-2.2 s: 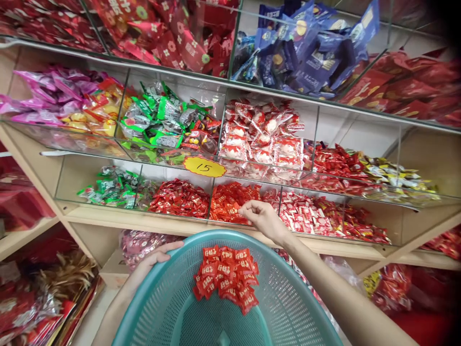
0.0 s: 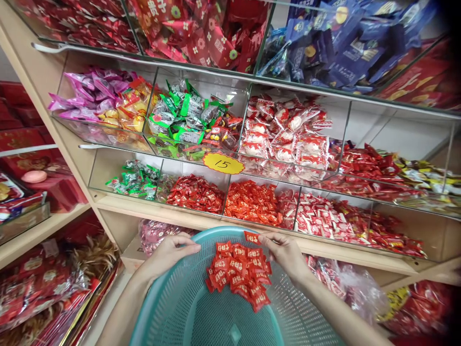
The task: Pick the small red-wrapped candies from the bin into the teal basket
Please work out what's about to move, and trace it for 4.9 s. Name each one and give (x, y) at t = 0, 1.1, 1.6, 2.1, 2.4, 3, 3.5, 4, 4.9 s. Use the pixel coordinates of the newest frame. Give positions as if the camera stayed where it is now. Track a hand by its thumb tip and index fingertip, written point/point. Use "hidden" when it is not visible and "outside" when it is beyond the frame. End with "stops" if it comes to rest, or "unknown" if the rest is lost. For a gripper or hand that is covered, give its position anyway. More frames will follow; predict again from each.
small red-wrapped candy: (251, 236) (256, 254) hidden hidden hidden hidden hidden hidden hidden
small red-wrapped candy: hidden hidden hidden hidden (272, 203) (269, 212) (255, 215) (237, 235) (240, 240)
right hand: (261, 237)/(258, 240) (258, 237)/(260, 248) (260, 213)/(264, 212) (267, 210)/(265, 209) (273, 201)/(271, 204) (273, 208)/(270, 213) (265, 220)/(257, 215) (247, 234)/(244, 238) (249, 230)/(246, 234)

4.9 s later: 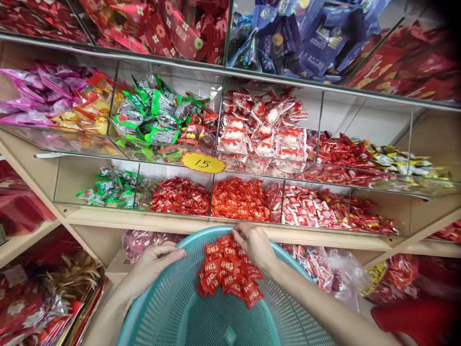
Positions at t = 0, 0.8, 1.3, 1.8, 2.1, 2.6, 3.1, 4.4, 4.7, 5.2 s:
teal plastic basket: (230, 297) (228, 296) (223, 297) (231, 304) (230, 304) (230, 306) (228, 304) (228, 309) stops
small red-wrapped candy: hidden hidden hidden (236, 197) (247, 219) (244, 250) (248, 253) hidden hidden hidden
small red-wrapped candy: hidden hidden hidden hidden hidden hidden hidden (207, 310) (214, 307) (213, 303)
right hand: (237, 230)/(234, 234) (227, 200)/(231, 200) (233, 196)/(233, 197) (243, 194)/(240, 196) (258, 216)/(255, 221) (251, 242)/(252, 248) (259, 252)/(258, 258) (217, 308)/(219, 313) (225, 306)/(225, 314) (225, 332)/(217, 325)

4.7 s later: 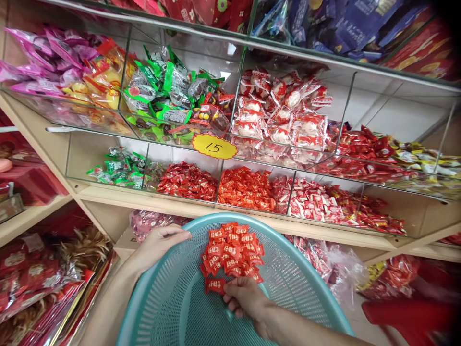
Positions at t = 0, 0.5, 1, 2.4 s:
teal plastic basket: (232, 288) (233, 288) (234, 287) (232, 279)
right hand: (226, 285)/(226, 292) (226, 307)/(218, 301) (224, 317)/(215, 299) (245, 191)/(246, 196)

